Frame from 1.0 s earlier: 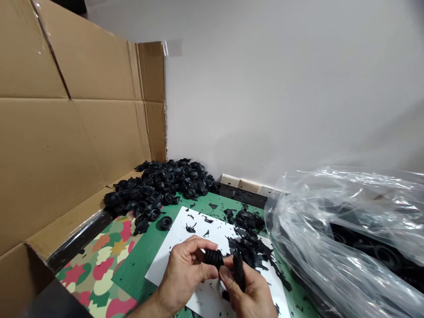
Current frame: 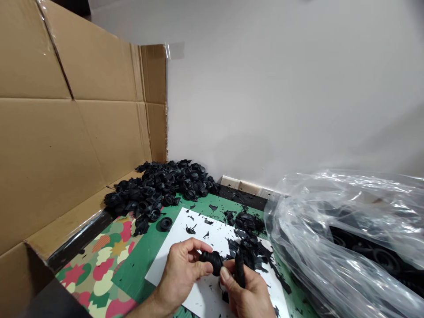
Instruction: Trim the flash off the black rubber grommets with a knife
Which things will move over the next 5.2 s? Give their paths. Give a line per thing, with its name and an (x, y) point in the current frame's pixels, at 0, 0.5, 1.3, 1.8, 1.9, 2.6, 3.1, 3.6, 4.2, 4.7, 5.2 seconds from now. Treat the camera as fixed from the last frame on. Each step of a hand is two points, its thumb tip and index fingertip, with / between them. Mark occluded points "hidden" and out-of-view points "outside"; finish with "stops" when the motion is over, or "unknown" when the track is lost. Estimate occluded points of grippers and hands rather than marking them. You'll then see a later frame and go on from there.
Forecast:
black-handled trimming knife: (239, 268) (236, 269) (234, 267) (234, 266) (233, 266) (232, 264) (269, 265) (257, 265) (254, 261) (283, 257) (239, 257)
black rubber grommet: (212, 262) (211, 264) (208, 264) (207, 264) (207, 264) (206, 261) (203, 258) (204, 259) (206, 262) (205, 259) (200, 255)
left hand: (217, 268)/(211, 254) (211, 267)/(209, 255) (208, 263)/(212, 260) (208, 264)/(211, 260) (209, 262)/(211, 259) (214, 257)/(212, 256) (206, 257)/(208, 256) (207, 257)/(209, 259) (207, 260)/(211, 262) (209, 243)/(206, 261) (196, 231)/(212, 257)
right hand: (219, 262)/(221, 276) (217, 263)/(218, 275) (216, 262)/(216, 276) (215, 262)/(215, 275) (215, 261)/(214, 276) (215, 260)/(211, 272) (264, 255)/(237, 254) (230, 259)/(229, 257) (226, 254)/(226, 258) (254, 246)/(252, 251) (222, 260)/(221, 262)

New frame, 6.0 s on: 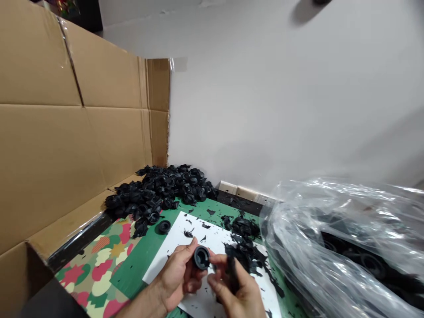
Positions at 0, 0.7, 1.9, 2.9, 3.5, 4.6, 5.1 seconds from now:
black-handled trimming knife: (232, 273) hidden (245, 257) (219, 259) (251, 235) (249, 255) (254, 247)
black rubber grommet: (235, 291) (239, 293) (219, 283) (201, 256) (204, 259) (220, 254) (225, 309)
left hand: (199, 235)/(207, 257) (239, 282)/(238, 284) (220, 258)/(209, 278) (208, 267)/(204, 276) (221, 279)/(210, 277) (213, 246)/(214, 253) (231, 302)/(216, 292)

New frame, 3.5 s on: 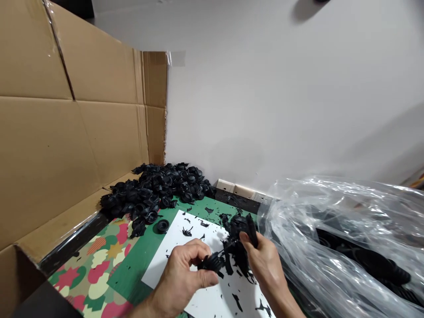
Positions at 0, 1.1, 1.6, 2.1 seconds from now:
black-handled trimming knife: (252, 233) (251, 254) (255, 246) (264, 248)
black rubber grommet: (211, 264) (221, 257) (228, 317) (200, 260)
left hand: (224, 280)/(213, 278) (215, 246)/(216, 252) (235, 303)/(219, 293) (207, 260)/(208, 250)
right hand: (240, 232)/(242, 243) (229, 249)/(229, 259) (241, 241)/(243, 253) (251, 244)/(249, 238)

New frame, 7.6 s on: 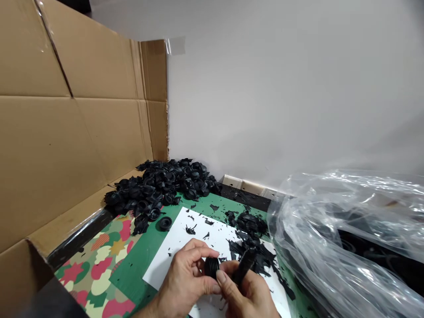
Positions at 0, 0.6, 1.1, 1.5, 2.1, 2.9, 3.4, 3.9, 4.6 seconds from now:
black rubber grommet: (211, 268) (217, 267) (215, 268) (212, 268) (212, 277) (209, 267) (209, 272) (212, 275) (213, 273)
left hand: (225, 287)/(221, 258) (221, 275)/(221, 260) (217, 272)/(220, 270) (212, 265)/(216, 270) (220, 270)/(218, 276) (209, 269)/(215, 266) (209, 267)/(215, 270) (211, 270)/(217, 275) (222, 291)/(221, 266)

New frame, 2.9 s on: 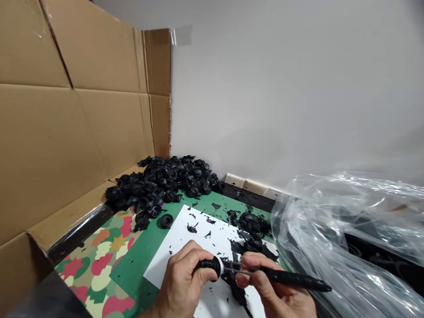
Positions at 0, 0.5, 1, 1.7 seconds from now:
left hand: (211, 268)/(217, 266) (211, 266)/(217, 270) (213, 270)/(219, 275) (224, 292)/(223, 266)

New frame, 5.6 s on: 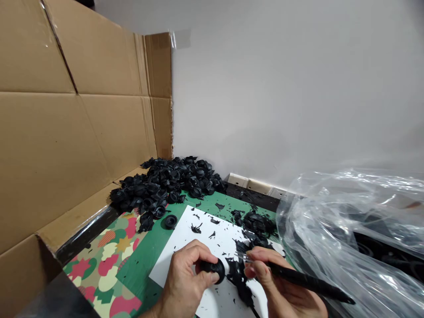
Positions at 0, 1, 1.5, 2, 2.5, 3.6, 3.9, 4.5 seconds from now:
black-handled trimming knife: (295, 276) (260, 264) (246, 259) (241, 259) (281, 283) (289, 271) (279, 273) hidden
left hand: (213, 275)/(217, 268) (215, 275)/(217, 271) (212, 271)/(216, 258) (212, 272)/(213, 264) (215, 269)/(212, 262) (213, 276)/(213, 272) (212, 273)/(212, 267) (214, 270)/(209, 259)

